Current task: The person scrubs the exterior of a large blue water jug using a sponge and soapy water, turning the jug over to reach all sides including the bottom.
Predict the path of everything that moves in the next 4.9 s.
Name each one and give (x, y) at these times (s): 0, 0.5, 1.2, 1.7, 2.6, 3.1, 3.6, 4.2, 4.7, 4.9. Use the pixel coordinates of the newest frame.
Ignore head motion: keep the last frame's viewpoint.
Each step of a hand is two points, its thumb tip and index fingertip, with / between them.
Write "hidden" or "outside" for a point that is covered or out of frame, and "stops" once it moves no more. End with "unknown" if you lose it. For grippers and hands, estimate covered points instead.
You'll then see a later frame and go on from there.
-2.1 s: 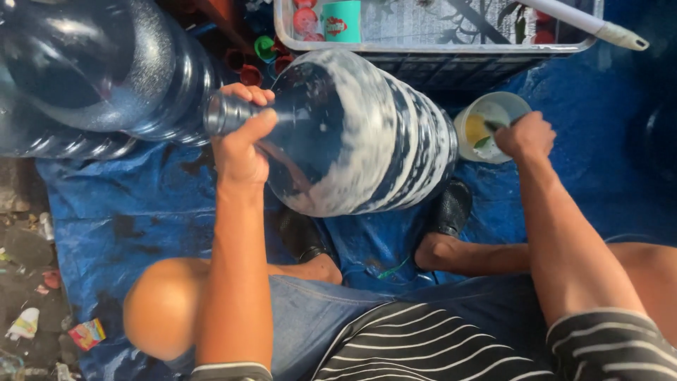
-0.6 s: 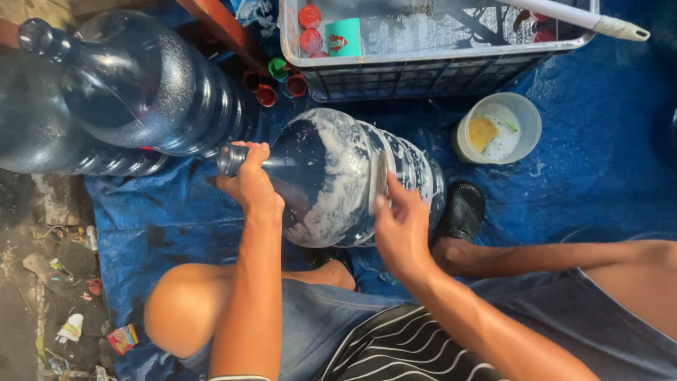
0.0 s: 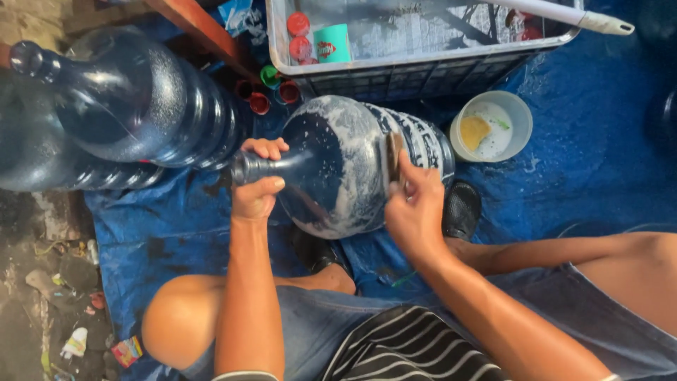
large soapy blue water jug: (349, 166) (344, 174) (340, 177) (337, 184) (339, 193) (334, 192) (333, 182) (433, 196) (389, 182) (372, 185)
small wooden scrub brush: (391, 161) (382, 175) (392, 150) (386, 151) (428, 162) (403, 166) (457, 193) (556, 76) (471, 94) (453, 97)
left hand: (289, 185)/(263, 157) (277, 147)/(251, 147) (293, 148)/(255, 123) (286, 160)/(255, 149) (274, 165)/(247, 153) (282, 162)/(255, 157) (232, 175)/(203, 159) (253, 173)/(267, 173) (292, 178)/(305, 189) (254, 137)/(245, 109)
right hand: (396, 189)/(405, 153) (386, 202)/(395, 166) (397, 170)/(404, 140) (391, 170)/(396, 141) (439, 167)/(436, 154) (407, 194)/(409, 166) (458, 203)/(452, 191) (570, 83)/(528, 90) (461, 96)/(469, 124) (449, 97)/(451, 91)

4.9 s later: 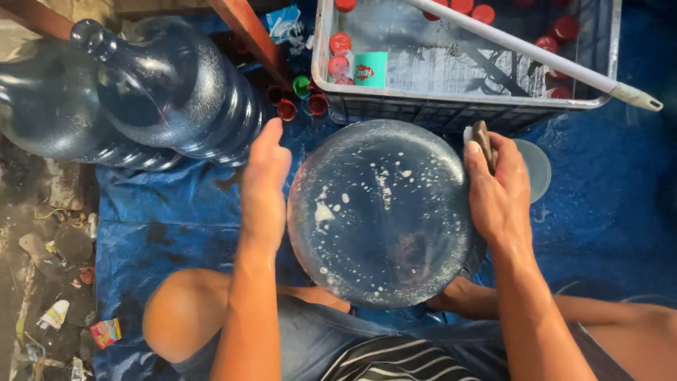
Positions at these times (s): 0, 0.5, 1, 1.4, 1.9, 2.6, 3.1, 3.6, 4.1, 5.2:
large soapy blue water jug: (385, 214) (376, 192) (344, 180) (331, 173) (341, 173) (344, 177) (342, 181) (345, 179) (351, 179) (345, 177)
small wooden scrub brush: (479, 145) (490, 176) (509, 188) (388, 214) (381, 222) (393, 248) (371, 207) (392, 252) (441, 223) (403, 227)
left hand: (282, 150)/(275, 120) (384, 189)/(353, 121) (391, 186)/(364, 114) (377, 168)/(352, 110) (386, 171)/(369, 118) (387, 174)/(368, 116) (387, 179)/(371, 122) (388, 181)/(377, 123) (393, 183)/(388, 126) (389, 179)/(380, 122)
right hand: (475, 145)/(477, 138) (495, 174)/(500, 181) (518, 198)/(508, 172) (390, 282)/(392, 210) (378, 262)/(392, 221) (403, 272)/(406, 252) (389, 242)/(383, 206) (401, 270)/(401, 255) (437, 242)/(454, 225) (408, 253)/(411, 230)

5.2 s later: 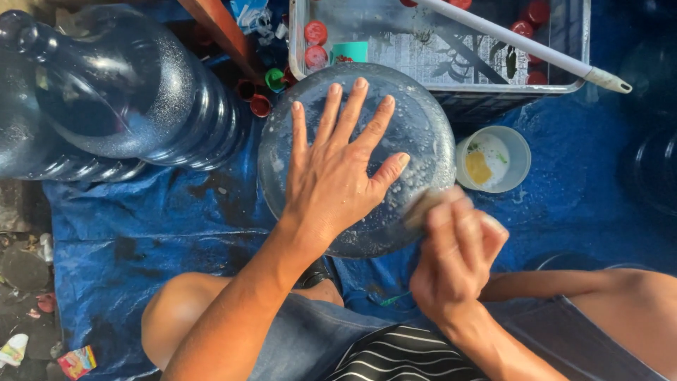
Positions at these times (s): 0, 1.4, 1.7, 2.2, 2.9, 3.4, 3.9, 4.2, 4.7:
large soapy blue water jug: (357, 160) (368, 171) (362, 166) (357, 160) (360, 161) (360, 159) (352, 153) (353, 154) (363, 162)
small wooden scrub brush: (427, 207) (432, 207) (409, 238) (446, 191) (405, 209) (427, 242) (442, 208) (452, 200) (421, 240)
left hand: (405, 158)/(391, 98) (414, 173)/(415, 118) (406, 162)/(400, 109) (399, 148)/(376, 95) (403, 150)/(380, 97) (404, 150)/(381, 94) (397, 140)/(361, 88) (399, 142)/(364, 88) (410, 166)/(403, 106)
right hand: (435, 233)/(435, 209) (455, 235)/(436, 210) (428, 264)/(418, 247) (448, 218)/(456, 193) (415, 239)/(411, 212) (431, 243)/(433, 239) (433, 225)/(453, 212) (442, 221)/(468, 201) (431, 253)/(431, 245)

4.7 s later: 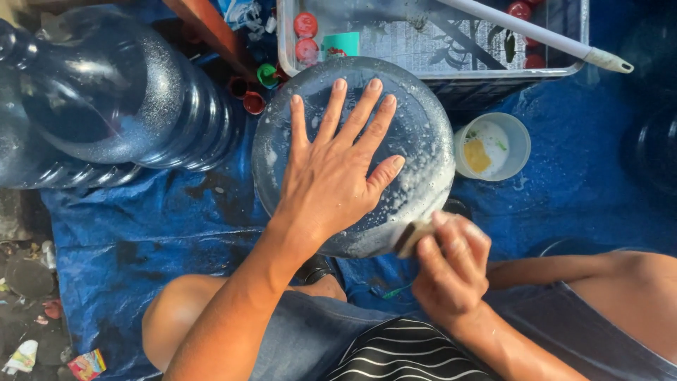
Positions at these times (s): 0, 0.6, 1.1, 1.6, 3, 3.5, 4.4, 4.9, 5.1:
large soapy blue water jug: (353, 158) (349, 166) (352, 168) (352, 165) (345, 156) (349, 173) (349, 171) (346, 165) (344, 160)
small wooden scrub brush: (415, 237) (392, 231) (427, 173) (414, 213) (458, 175) (401, 208) (388, 216) (451, 196) (450, 195)
left hand: (402, 160)/(393, 97) (394, 164)/(398, 112) (395, 163)/(405, 113) (391, 164)/(404, 115) (369, 154)/(394, 115) (385, 170)/(409, 145) (375, 165)/(412, 144) (371, 154)/(404, 136) (370, 149)/(401, 133)
right hand: (425, 250)/(425, 242) (423, 264)/(395, 233) (444, 193)/(432, 170) (439, 240)/(423, 219) (462, 197)/(466, 172) (462, 243)/(408, 210) (432, 241)/(395, 219) (448, 220)/(461, 196) (441, 217)/(464, 192)

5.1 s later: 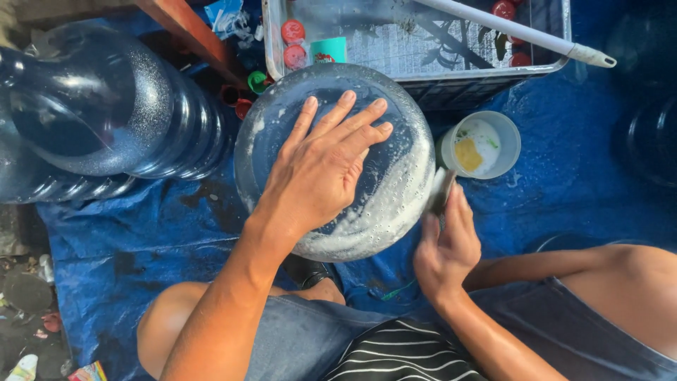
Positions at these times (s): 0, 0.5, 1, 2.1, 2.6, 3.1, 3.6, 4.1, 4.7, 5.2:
large soapy blue water jug: (334, 162) (332, 158) (326, 156) (340, 176) (344, 183) (344, 188) (338, 183) (337, 175) (332, 173) (325, 171)
small wooden scrub brush: (442, 192) (420, 229) (432, 194) (391, 238) (432, 169) (395, 218) (410, 195) (450, 193) (439, 203) (403, 248)
left hand: (359, 150)/(389, 132) (357, 147)/(386, 127) (347, 141)/(374, 117) (362, 173)/(402, 152) (379, 185)/(403, 147) (366, 184)/(408, 162) (367, 171)/(399, 146) (365, 165)/(391, 137) (377, 171)/(386, 129) (367, 164)/(378, 125)
right hand: (434, 214)/(456, 188) (410, 248)/(433, 231) (425, 216)/(447, 193) (433, 272)/(400, 241) (462, 191)/(437, 171) (422, 256)/(404, 222) (420, 246)/(420, 199) (450, 218)/(462, 191) (424, 227)/(455, 204) (402, 264)/(412, 250)

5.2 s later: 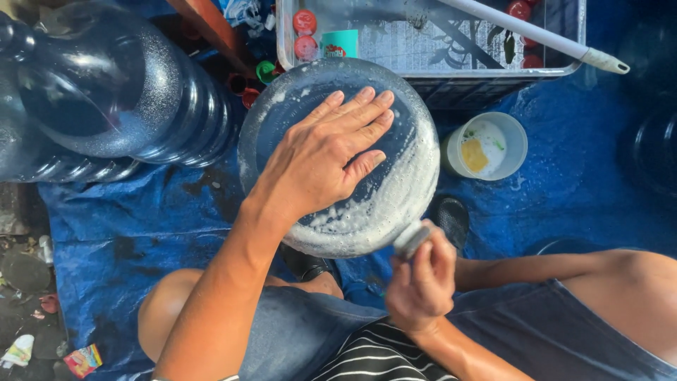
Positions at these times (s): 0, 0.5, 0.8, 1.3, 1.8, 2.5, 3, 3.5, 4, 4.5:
large soapy blue water jug: (338, 158) (350, 169) (347, 174) (349, 179) (341, 166) (340, 162) (344, 163) (349, 167) (345, 166) (343, 155)
small wooden scrub brush: (413, 239) (436, 193) (425, 183) (427, 168) (435, 224) (430, 225) (403, 220) (433, 166) (427, 216) (426, 227)
left hand: (382, 152)/(396, 113) (393, 176)/(418, 153) (391, 180)/(416, 155) (389, 179)/(414, 147) (380, 155)/(403, 130) (384, 157)/(400, 125) (387, 166)/(409, 142) (393, 174)/(415, 154) (389, 173)/(409, 161) (390, 159)/(406, 140)
right hand: (411, 256)/(423, 241) (456, 220)/(444, 200) (416, 260)/(434, 184) (466, 190)/(433, 172) (427, 249)/(441, 228) (419, 244)/(444, 222) (431, 251)/(412, 226) (458, 201)/(436, 179) (443, 237)/(440, 221) (417, 252)/(435, 232)

